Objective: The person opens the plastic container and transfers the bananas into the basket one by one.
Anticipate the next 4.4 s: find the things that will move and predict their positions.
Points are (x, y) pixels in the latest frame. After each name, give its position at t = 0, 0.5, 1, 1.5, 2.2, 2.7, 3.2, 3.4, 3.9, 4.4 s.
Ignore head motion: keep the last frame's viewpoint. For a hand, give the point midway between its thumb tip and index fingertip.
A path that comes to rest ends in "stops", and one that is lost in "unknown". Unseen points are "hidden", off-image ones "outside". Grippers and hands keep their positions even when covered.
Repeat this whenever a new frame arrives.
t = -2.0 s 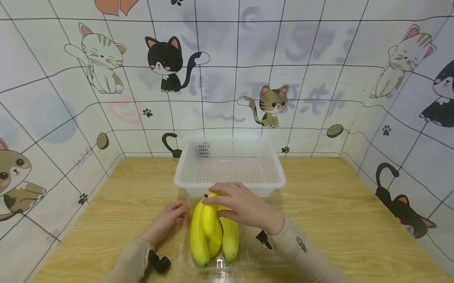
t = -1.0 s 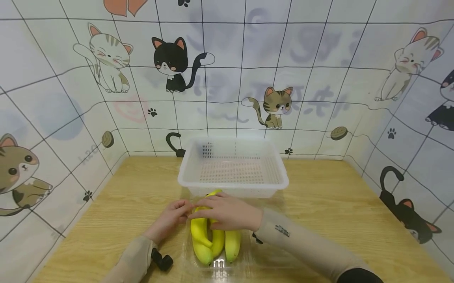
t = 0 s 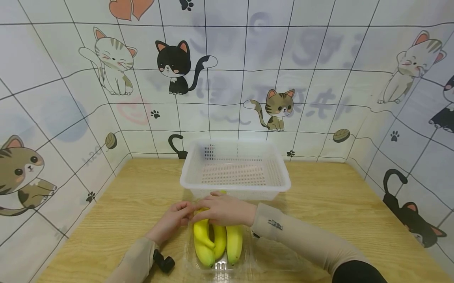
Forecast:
small yellow banana: (201, 219) (201, 217) (201, 217) (202, 212) (206, 195) (208, 186) (208, 180) (208, 178) (206, 177) (205, 174)
right hand: (203, 221) (203, 218) (203, 219) (204, 210) (210, 194) (212, 184) (212, 179) (212, 176) (210, 175) (209, 172)

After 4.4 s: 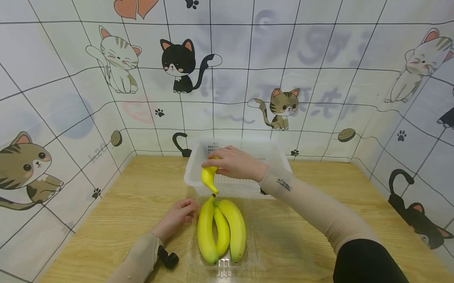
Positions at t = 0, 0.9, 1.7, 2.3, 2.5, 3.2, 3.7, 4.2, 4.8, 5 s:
small yellow banana: (209, 172) (207, 167) (208, 160) (208, 160) (208, 161) (206, 162) (207, 164) (208, 168) (208, 173) (209, 173)
right hand: (213, 171) (212, 167) (213, 159) (212, 159) (212, 160) (211, 161) (211, 163) (212, 167) (212, 172) (213, 173)

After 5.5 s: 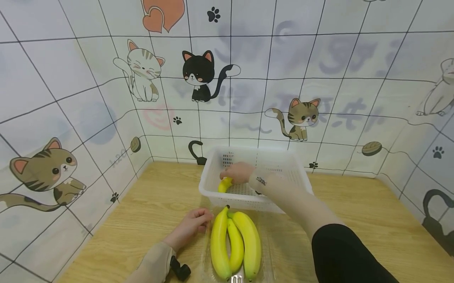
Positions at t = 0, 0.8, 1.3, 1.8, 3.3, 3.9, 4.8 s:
right hand: (229, 182) (233, 185) (231, 182) (229, 173) (219, 239) (220, 245) (222, 244)

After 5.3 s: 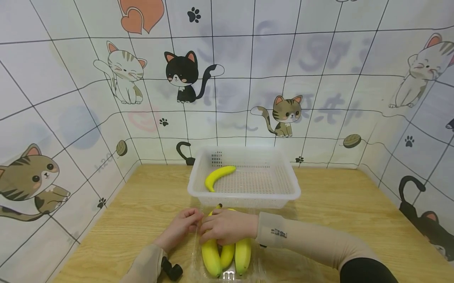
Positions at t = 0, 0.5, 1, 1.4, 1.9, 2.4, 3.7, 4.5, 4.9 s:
large yellow banana with dark stem: (209, 240) (209, 240) (207, 239) (206, 237) (203, 236) (203, 236) (202, 234) (204, 226) (204, 220)
right hand: (211, 241) (210, 240) (209, 240) (207, 239) (206, 239) (206, 238) (203, 233) (205, 225) (207, 219)

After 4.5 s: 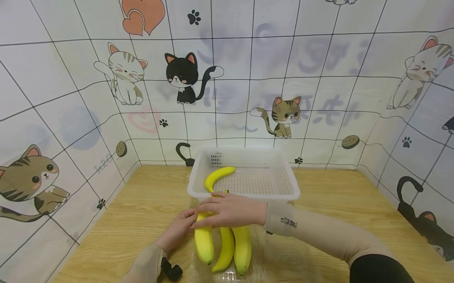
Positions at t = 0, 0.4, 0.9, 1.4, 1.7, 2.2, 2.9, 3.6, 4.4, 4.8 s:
large yellow banana with dark stem: (204, 226) (204, 221) (205, 215) (205, 209) (204, 205) (205, 199) (208, 189) (208, 181) (211, 175) (212, 174)
right hand: (205, 225) (207, 219) (207, 213) (207, 209) (207, 205) (209, 199) (211, 191) (213, 182) (214, 177) (216, 175)

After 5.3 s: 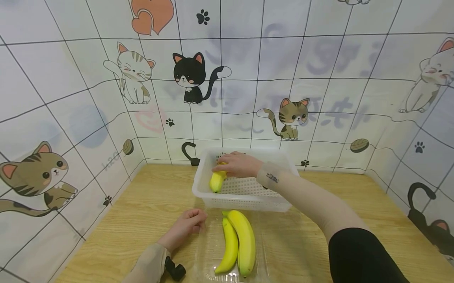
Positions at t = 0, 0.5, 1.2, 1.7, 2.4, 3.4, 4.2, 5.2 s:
large yellow banana with dark stem: (219, 174) (221, 176) (221, 178) (223, 181) (224, 184) stops
right hand: (223, 175) (224, 177) (224, 181) (224, 185) (225, 188) (226, 186) (227, 185) (232, 176)

